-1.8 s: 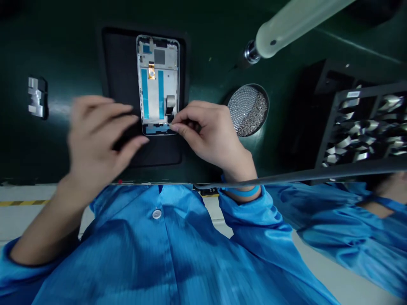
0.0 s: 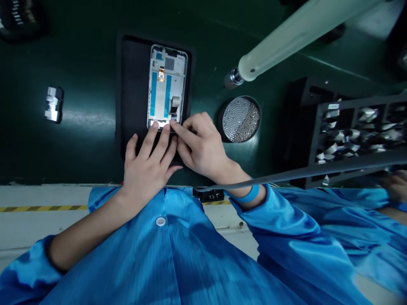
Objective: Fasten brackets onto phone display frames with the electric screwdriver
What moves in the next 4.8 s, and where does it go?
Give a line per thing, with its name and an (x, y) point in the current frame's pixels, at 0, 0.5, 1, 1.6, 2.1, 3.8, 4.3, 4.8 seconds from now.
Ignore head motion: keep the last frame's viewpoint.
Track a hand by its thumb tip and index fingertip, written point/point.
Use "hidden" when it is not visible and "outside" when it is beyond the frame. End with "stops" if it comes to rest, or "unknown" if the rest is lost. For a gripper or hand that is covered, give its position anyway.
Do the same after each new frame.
white electric screwdriver: (289, 36) (289, 36) outside (349, 78) (337, 79) (178, 125) (309, 88) (295, 91)
black tray with phone display frame: (156, 95) (156, 95) (156, 95) (156, 95) (156, 95) (156, 95) outside hidden
left hand: (178, 164)/(181, 135) (174, 165)/(179, 136) (176, 164)/(180, 136) (175, 163)/(180, 135) (174, 163)/(178, 132) (164, 165)/(173, 155) (139, 25)/(137, 11) (224, 7)/outside
right hand: (181, 137)/(168, 123) (177, 138)/(171, 121) (249, 29)/outside (280, 68)/(282, 62) (267, 74)/(275, 76) (136, 118)/(137, 114) (267, 69)/(274, 63) (277, 64)/(272, 66)

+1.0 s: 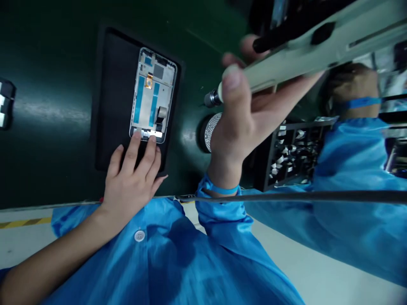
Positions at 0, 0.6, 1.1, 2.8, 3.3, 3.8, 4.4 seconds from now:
white electric screwdriver: (299, 58) (297, 113) (289, 113) (166, 142) (273, 118) (262, 118) (282, 117)
black tray with phone display frame: (272, 17) (272, 17) (272, 17) (272, 17) (272, 17) (272, 17) (183, 93)
left hand: (161, 176)/(166, 149) (159, 175)/(166, 148) (158, 175)/(165, 145) (148, 178)/(157, 166) (123, 24)/(121, 8) (207, 28)/outside (133, 135)/(129, 133)
right hand: (241, 70)/(295, 17) (253, 98)/(253, 92) (243, 101)/(248, 103) (120, 134)/(122, 129) (246, 101)/(251, 94) (253, 96)/(247, 95) (261, 99)/(258, 94)

